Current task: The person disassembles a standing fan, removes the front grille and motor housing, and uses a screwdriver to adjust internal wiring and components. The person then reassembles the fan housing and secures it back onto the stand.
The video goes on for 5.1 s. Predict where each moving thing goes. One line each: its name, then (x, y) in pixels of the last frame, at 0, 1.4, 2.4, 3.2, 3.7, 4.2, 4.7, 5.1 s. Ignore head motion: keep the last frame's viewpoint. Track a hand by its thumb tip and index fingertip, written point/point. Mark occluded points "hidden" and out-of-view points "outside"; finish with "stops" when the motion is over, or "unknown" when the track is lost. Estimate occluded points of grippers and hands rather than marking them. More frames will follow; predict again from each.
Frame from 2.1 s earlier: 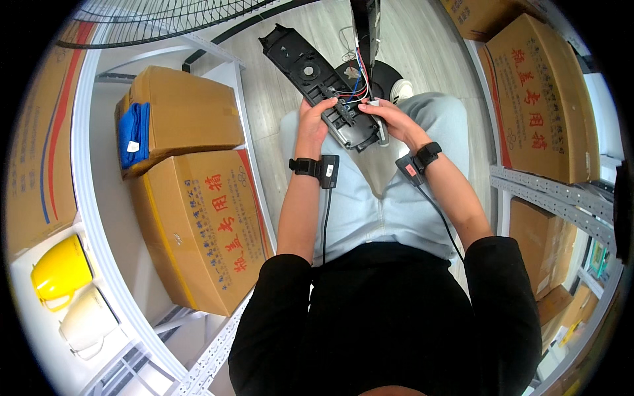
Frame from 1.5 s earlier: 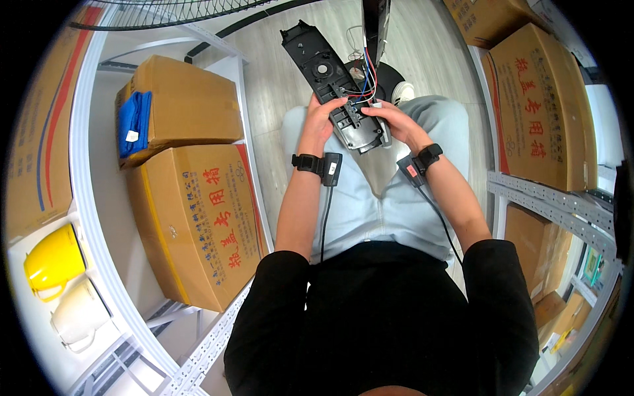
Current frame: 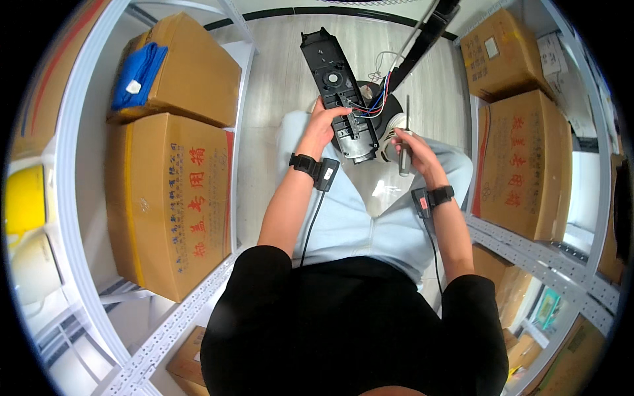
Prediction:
gray-handled screwdriver: (405, 144) (363, 68) (385, 113) (386, 117) (390, 110) (385, 98) (375, 90) (373, 91)
left hand: (348, 109)/(341, 92) (354, 108)/(327, 83) (345, 93)/(345, 86) (346, 92)/(347, 90) (346, 94)/(349, 91) (348, 95)/(347, 85) (351, 100)/(343, 75) (352, 101)/(345, 76)
right hand: (395, 132)/(393, 132) (365, 78)/(368, 64) (388, 126)/(391, 108) (389, 129)/(391, 111) (399, 123)/(394, 103) (406, 110)/(401, 92) (394, 98)/(389, 81) (390, 98)/(386, 81)

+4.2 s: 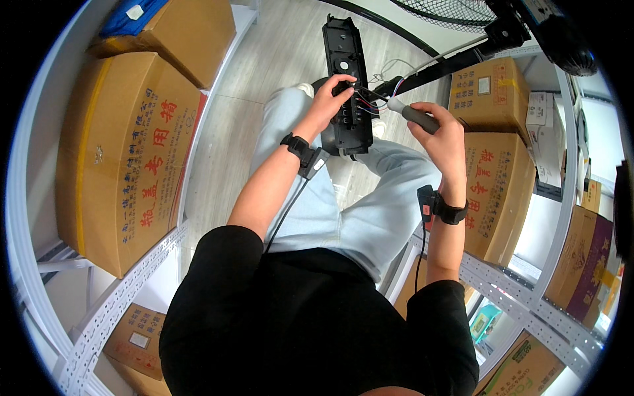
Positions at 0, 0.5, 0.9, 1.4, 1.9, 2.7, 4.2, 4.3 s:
gray-handled screwdriver: (399, 107) (394, 96) (391, 97) (392, 97) (392, 97) (384, 89) (382, 81) (381, 80)
right hand: (415, 124)/(416, 107) (410, 110)/(410, 93) (407, 109)/(406, 92) (407, 108)/(408, 92) (407, 108)/(409, 93) (395, 88)/(403, 74) (392, 74)/(407, 60) (390, 74)/(405, 61)

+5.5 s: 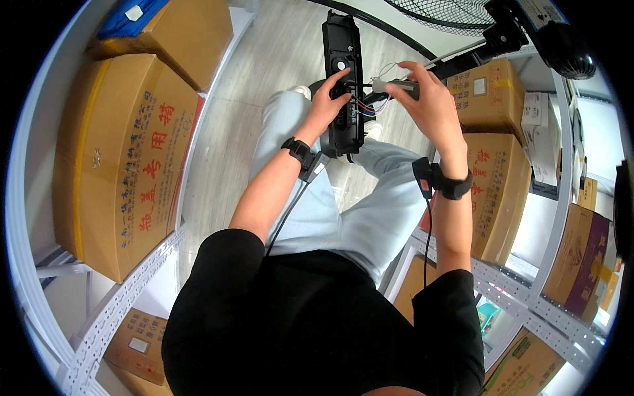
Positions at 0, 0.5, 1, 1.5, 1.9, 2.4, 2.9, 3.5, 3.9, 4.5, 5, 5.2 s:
gray-handled screwdriver: (384, 86) (381, 82) (378, 82) (378, 81) (377, 79) (378, 79) (379, 82) (380, 80) (380, 80) (386, 72) (396, 69) (398, 69)
right hand: (395, 83)/(405, 71) (388, 79)/(404, 72) (387, 84)/(395, 69) (392, 87)/(401, 72) (385, 84)/(399, 68) (385, 77)/(408, 68) (390, 79)/(400, 69) (387, 80)/(405, 69) (385, 83)/(402, 70) (396, 76)/(411, 62) (407, 73)/(424, 65) (408, 72)/(424, 64)

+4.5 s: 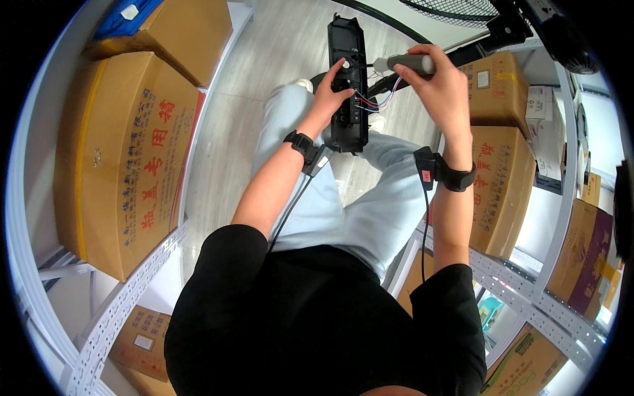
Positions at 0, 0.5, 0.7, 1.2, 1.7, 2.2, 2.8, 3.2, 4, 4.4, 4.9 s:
gray-handled screwdriver: (389, 63) (400, 60) (401, 60) (409, 61) (392, 58) (384, 54) (382, 54) (397, 79) (396, 91) (392, 92) (388, 91)
left hand: (353, 92)/(343, 60) (352, 87)/(340, 58) (357, 91)/(347, 59) (354, 88)/(343, 58) (355, 88)/(343, 57) (355, 88)/(343, 58) (355, 88)/(343, 57) (352, 80)/(345, 63) (347, 80)/(346, 74) stops
right hand: (399, 67)/(414, 53) (410, 64)/(428, 56) (411, 64)/(428, 56) (419, 67)/(435, 58) (400, 66)/(416, 57) (390, 62)/(405, 55) (389, 62)/(405, 55) (410, 86)/(424, 78) (409, 99)/(424, 92) (405, 100)/(418, 90) (400, 102)/(413, 90)

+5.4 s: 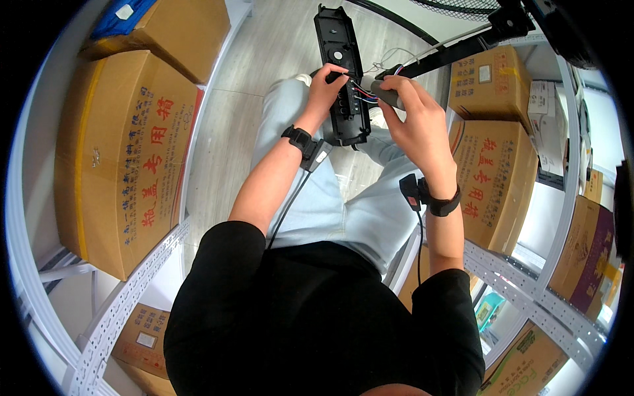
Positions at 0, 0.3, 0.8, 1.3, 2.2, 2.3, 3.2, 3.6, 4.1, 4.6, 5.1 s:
gray-handled screwdriver: (375, 87) (378, 86) (402, 120) (401, 128) (386, 120) (384, 119) (387, 116) stops
left hand: (347, 78)/(346, 73) (348, 78)/(346, 70) (352, 81)/(345, 63) (351, 81)/(343, 63) (351, 81)/(344, 63) (351, 82)/(344, 63) (350, 80)/(341, 58) (350, 80)/(340, 53) (349, 79)/(319, 46) (347, 77)/(337, 64) (348, 77)/(338, 65)
right hand: (384, 102)/(389, 86) (388, 97)/(400, 83) (418, 129)/(431, 118) (416, 135)/(429, 124) (394, 122)/(411, 111) (392, 121)/(411, 110) (395, 113)/(406, 92) (399, 114)/(407, 98) (398, 120)/(409, 103) (395, 120)/(406, 105) (402, 118)/(413, 104)

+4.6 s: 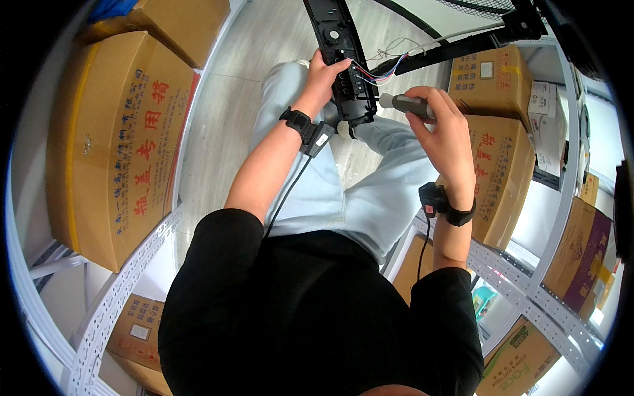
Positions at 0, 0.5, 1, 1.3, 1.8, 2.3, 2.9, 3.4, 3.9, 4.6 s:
right hand: (402, 106)/(413, 91) (408, 104)/(420, 91) (417, 101)/(431, 91) (407, 106)/(423, 95) (417, 108)/(425, 95) (417, 109)/(430, 98) (411, 103)/(426, 92) (415, 108)/(426, 95) (412, 109)/(421, 95) (418, 115)/(422, 94)

